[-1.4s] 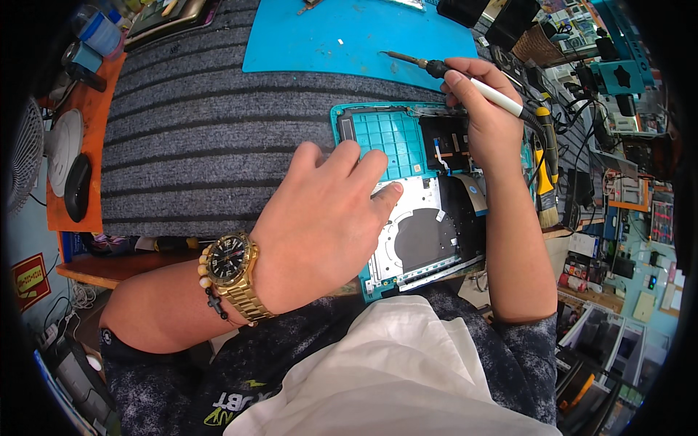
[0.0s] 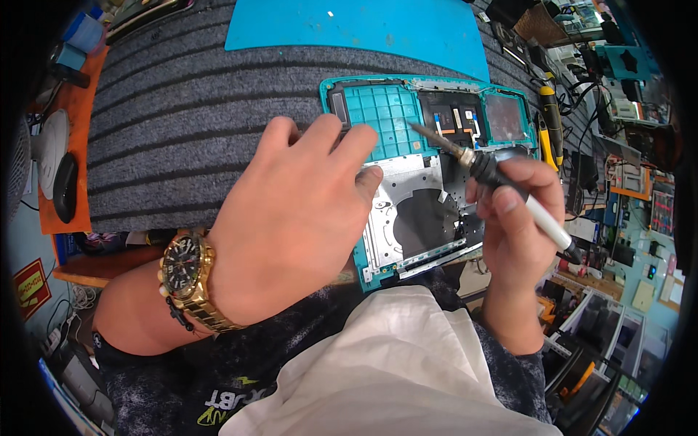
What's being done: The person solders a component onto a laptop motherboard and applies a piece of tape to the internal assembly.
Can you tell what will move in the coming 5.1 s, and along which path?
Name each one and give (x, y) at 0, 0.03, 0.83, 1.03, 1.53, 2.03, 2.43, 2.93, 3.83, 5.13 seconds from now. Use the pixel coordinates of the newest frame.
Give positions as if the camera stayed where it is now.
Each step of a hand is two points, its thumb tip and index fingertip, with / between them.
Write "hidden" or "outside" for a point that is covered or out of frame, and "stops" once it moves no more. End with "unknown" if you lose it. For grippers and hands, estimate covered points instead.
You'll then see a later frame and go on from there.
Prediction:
soldering iron with white and black handle: (504, 187) (499, 191) (456, 215) (455, 215) (451, 215) (448, 214) (451, 214) (451, 214) (451, 214) (430, 176)
left hand: (344, 209)/(361, 176) (342, 211)/(359, 177) (328, 227)/(353, 182) (327, 235)/(351, 187) (325, 240)/(347, 193) (326, 236)/(345, 194) (326, 233)/(345, 195) stops
right hand: (497, 195)/(503, 162) (491, 201)/(498, 170) (439, 223)/(450, 203) (437, 220)/(447, 199) (432, 219)/(444, 200) (429, 220)/(442, 201) (432, 220)/(445, 202) (433, 219)/(446, 201) (435, 217)/(445, 200) (400, 221)/(385, 193)

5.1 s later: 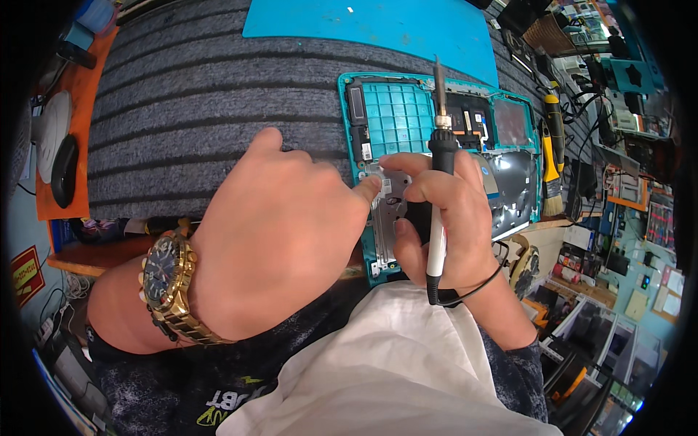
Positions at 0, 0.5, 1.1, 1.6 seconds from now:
soldering iron with white and black handle: (442, 174) (513, 189) (534, 211) (537, 210)
left hand: (332, 223)/(359, 190) (334, 219)/(363, 189) (330, 222)/(359, 188) (328, 206)/(366, 179)
right hand: (408, 218)/(399, 188) (445, 216)/(470, 190) (496, 237)/(512, 203) (551, 288)/(550, 171)

